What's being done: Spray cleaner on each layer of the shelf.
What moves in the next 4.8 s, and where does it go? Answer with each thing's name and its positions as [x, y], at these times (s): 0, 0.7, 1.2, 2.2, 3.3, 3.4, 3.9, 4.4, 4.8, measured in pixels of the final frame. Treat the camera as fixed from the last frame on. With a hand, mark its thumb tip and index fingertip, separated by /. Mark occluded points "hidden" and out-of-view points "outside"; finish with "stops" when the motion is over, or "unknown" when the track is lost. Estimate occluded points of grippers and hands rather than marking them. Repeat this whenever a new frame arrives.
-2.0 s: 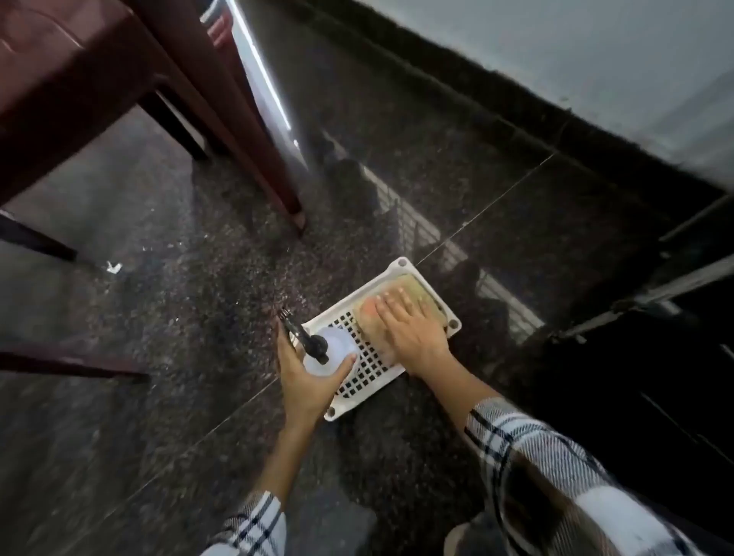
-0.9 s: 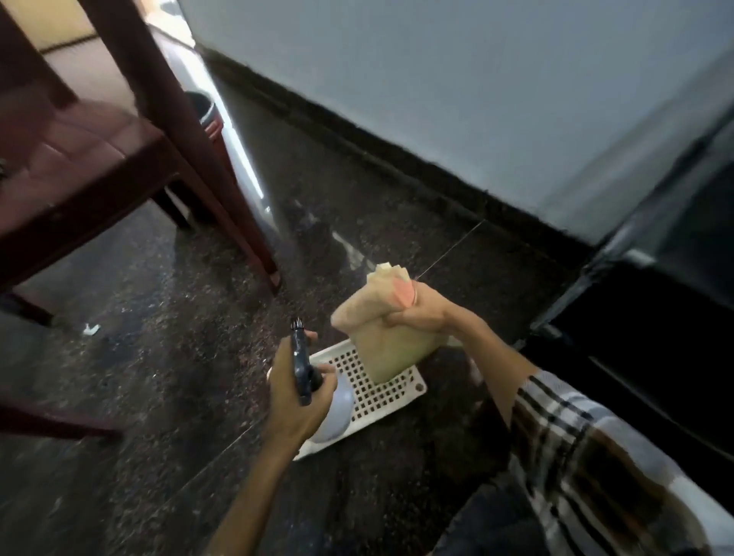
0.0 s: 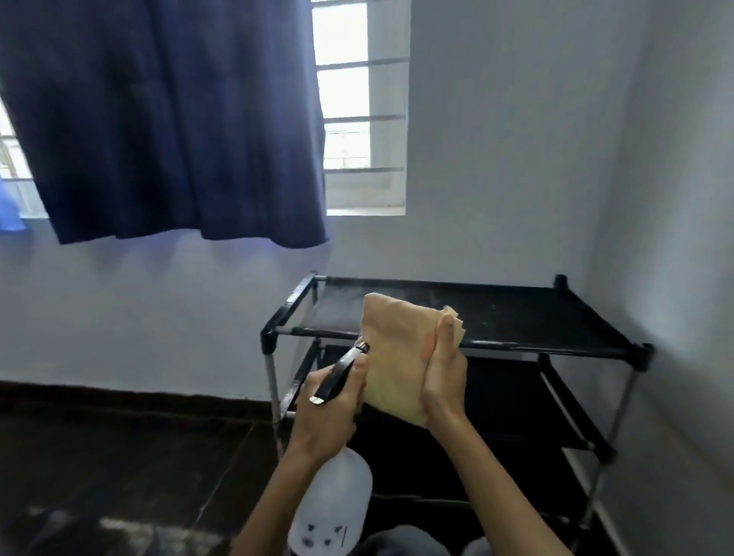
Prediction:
yellow cleaning cloth: [401, 355] [426, 338] [441, 337] [446, 333] [529, 328] [538, 329] [597, 339] [651, 348] [660, 349]
white spray bottle with black nozzle: [333, 481] [367, 459] [368, 461] [366, 463] [320, 377] [331, 379] [389, 383] [436, 381] [467, 388]
left hand: [365, 354]/[358, 398] [420, 355]/[411, 388] [416, 351]/[406, 391] [415, 351]/[414, 389] [393, 315]/[375, 329] [406, 315]/[387, 327] [453, 314]/[434, 321] [503, 311]/[487, 322] [550, 332]/[522, 335]
right hand: [449, 315]/[411, 343] [473, 304]/[433, 322] [493, 300]/[453, 317] [502, 301]/[464, 314] [588, 283]/[550, 307] [598, 285]/[558, 306] [670, 297]/[621, 314] outside/[678, 342] outside/[692, 343]

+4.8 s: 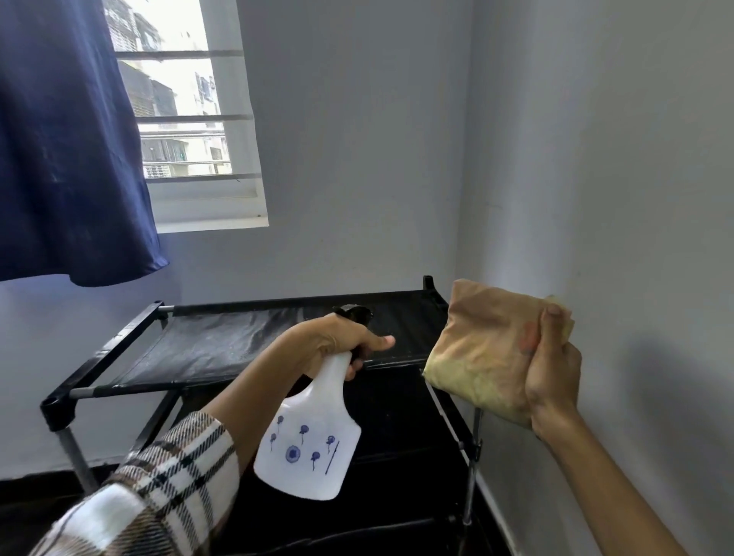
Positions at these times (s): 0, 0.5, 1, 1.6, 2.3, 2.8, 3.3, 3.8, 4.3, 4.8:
yellow cleaning cloth: [493, 350] [453, 354] [379, 442] [310, 444] [354, 439] [381, 452] [412, 446] [428, 450] [427, 457] [340, 489]
white spray bottle with black nozzle: [313, 426] [280, 446] outside outside outside outside [255, 545] [304, 529] [322, 540] outside
left hand: [397, 347]/[371, 353] [358, 339]/[335, 360] [208, 479]/[197, 476] [206, 456]/[198, 481] [230, 446]/[222, 459] [270, 463]/[258, 469] [306, 449]/[297, 460] [351, 432]/[341, 447] [384, 446]/[374, 458] [277, 497]/[268, 495]
right hand: [554, 303]/[520, 338] [509, 311]/[480, 346] [416, 388]/[397, 422] [344, 392]/[325, 415] [389, 392]/[371, 413] [419, 405]/[402, 426] [456, 405]/[435, 424] [471, 414]/[448, 432] [471, 424]/[449, 437] [375, 438]/[358, 457]

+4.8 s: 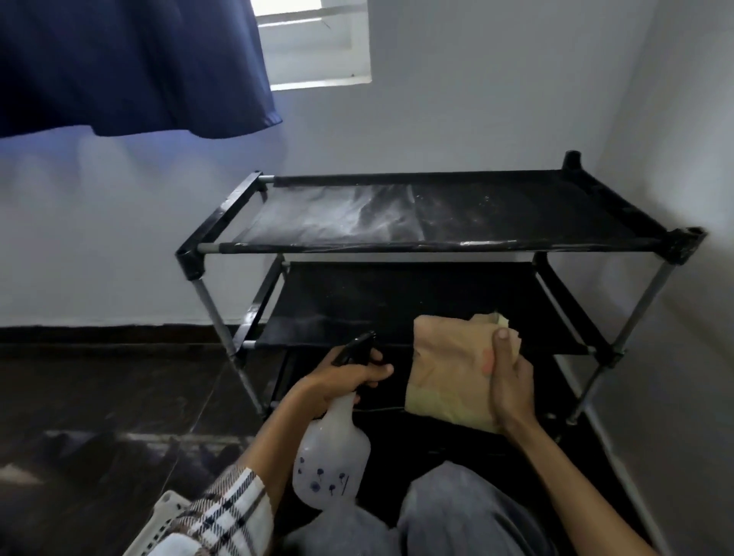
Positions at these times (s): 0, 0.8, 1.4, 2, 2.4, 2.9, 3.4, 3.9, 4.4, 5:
yellow cleaning cloth: [456, 371] [455, 447] [477, 449] [503, 453] [512, 456] [547, 464] [555, 472] [513, 461] [450, 464] [447, 496]
white spray bottle with black nozzle: [333, 445] [296, 492] [318, 491] [354, 484] [374, 480] [412, 483] [425, 482] [397, 490] [311, 547] [314, 535]
left hand: [392, 369]/[382, 366] [319, 405]/[312, 406] [351, 412]/[351, 419] [390, 417]/[389, 422] [420, 420]/[415, 427] [465, 425]/[453, 422] [471, 424]/[464, 422] [432, 423]/[420, 419] [327, 468]/[326, 456] [326, 464]/[324, 456]
right hand: [502, 329]/[477, 345] [480, 401]/[464, 414] [513, 410]/[494, 432] [543, 417]/[526, 432] [554, 426]/[535, 443] [601, 441]/[579, 450] [611, 450]/[580, 452] [564, 439]/[542, 446] [490, 437]/[471, 458] [466, 453]/[468, 474]

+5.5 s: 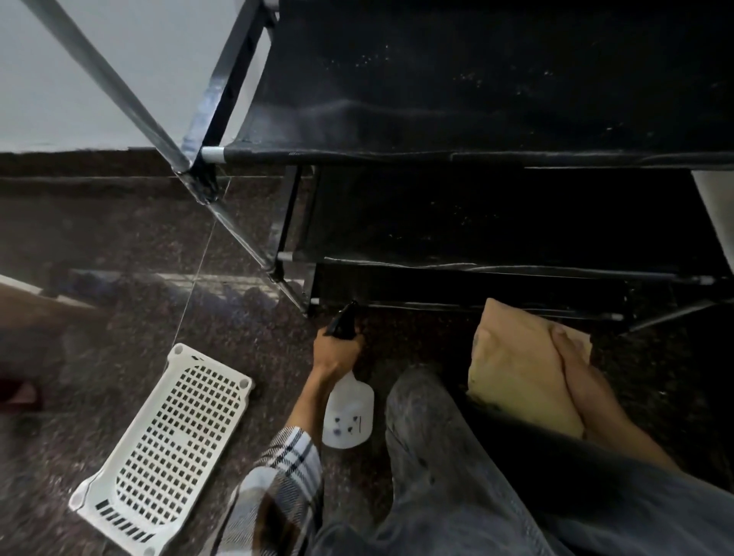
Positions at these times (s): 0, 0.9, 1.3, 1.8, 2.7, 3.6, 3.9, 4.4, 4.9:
yellow cleaning cloth: [522, 369] [593, 385] [618, 388] [644, 400] [633, 353] [271, 190] outside outside [150, 415]
white spray bottle with black nozzle: [347, 404] [407, 411] [432, 410] [476, 413] [452, 419] outside outside [12, 539] [104, 493]
left hand: [358, 337]/[356, 337] [433, 326]/[423, 332] [488, 334]/[459, 331] [552, 340]/[520, 340] [550, 336]/[528, 342] unknown
right hand: [560, 327]/[554, 349] [650, 342]/[635, 359] [682, 352]/[650, 370] [720, 369]/[677, 389] [721, 308]/[691, 326] unknown

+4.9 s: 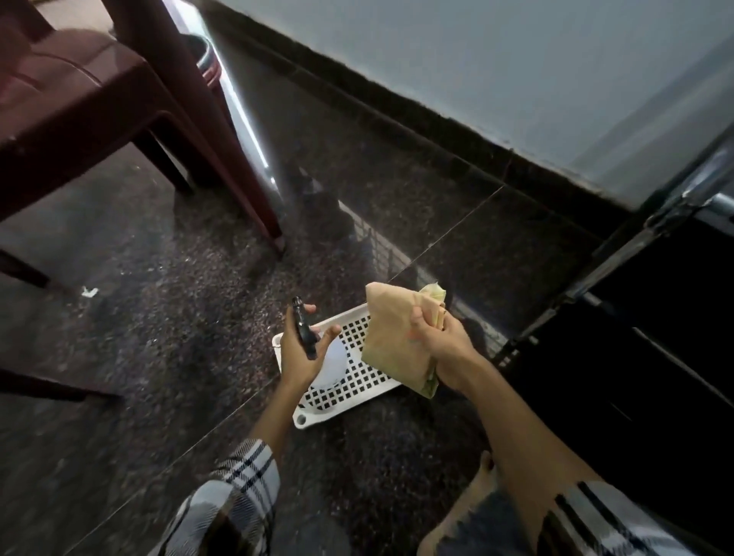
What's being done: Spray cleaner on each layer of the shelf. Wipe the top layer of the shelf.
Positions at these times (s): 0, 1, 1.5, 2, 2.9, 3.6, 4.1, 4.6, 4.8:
yellow cleaning cloth: [399, 336] [382, 352] [381, 357] [388, 363] hidden hidden hidden outside outside
white spray bottle with black nozzle: [325, 359] [335, 427] [328, 415] [332, 411] hidden hidden hidden hidden hidden
white perforated plastic tray: [351, 362] [352, 404] [355, 412] [355, 412] hidden hidden hidden hidden hidden
left hand: [334, 323]/[313, 310] [336, 386]/[315, 387] [329, 377]/[306, 375] [349, 393]/[279, 369] unknown
right hand: [409, 308]/[406, 310] [389, 319]/[386, 325] [387, 325]/[385, 329] [394, 328]/[390, 332] unknown

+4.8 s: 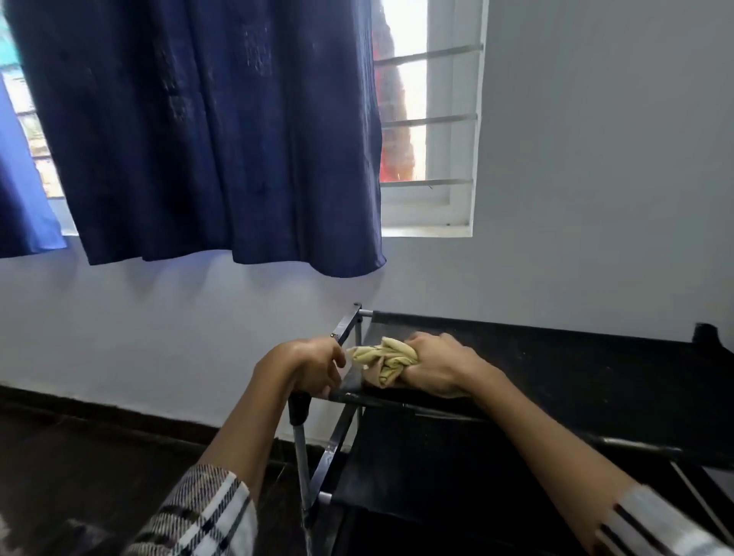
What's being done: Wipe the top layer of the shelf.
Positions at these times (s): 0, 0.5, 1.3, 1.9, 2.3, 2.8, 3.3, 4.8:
yellow cleaning cloth: [385, 361] [472, 387] [435, 384] [388, 336] [451, 364] [395, 337] [489, 331] [458, 379]
left hand: [318, 389]/[337, 365] [326, 392]/[337, 367] [374, 360]/[365, 376] [364, 355]/[367, 354] [374, 339]/[379, 355] [374, 336]/[374, 352] [368, 323]/[367, 351] [371, 311]/[372, 351]
right hand: [389, 367]/[392, 360] [482, 402]/[467, 393] [446, 395]/[429, 381] [396, 340]/[391, 327] [470, 373]/[448, 357] [404, 341]/[404, 335] [500, 340]/[508, 336] [483, 392]/[462, 374]

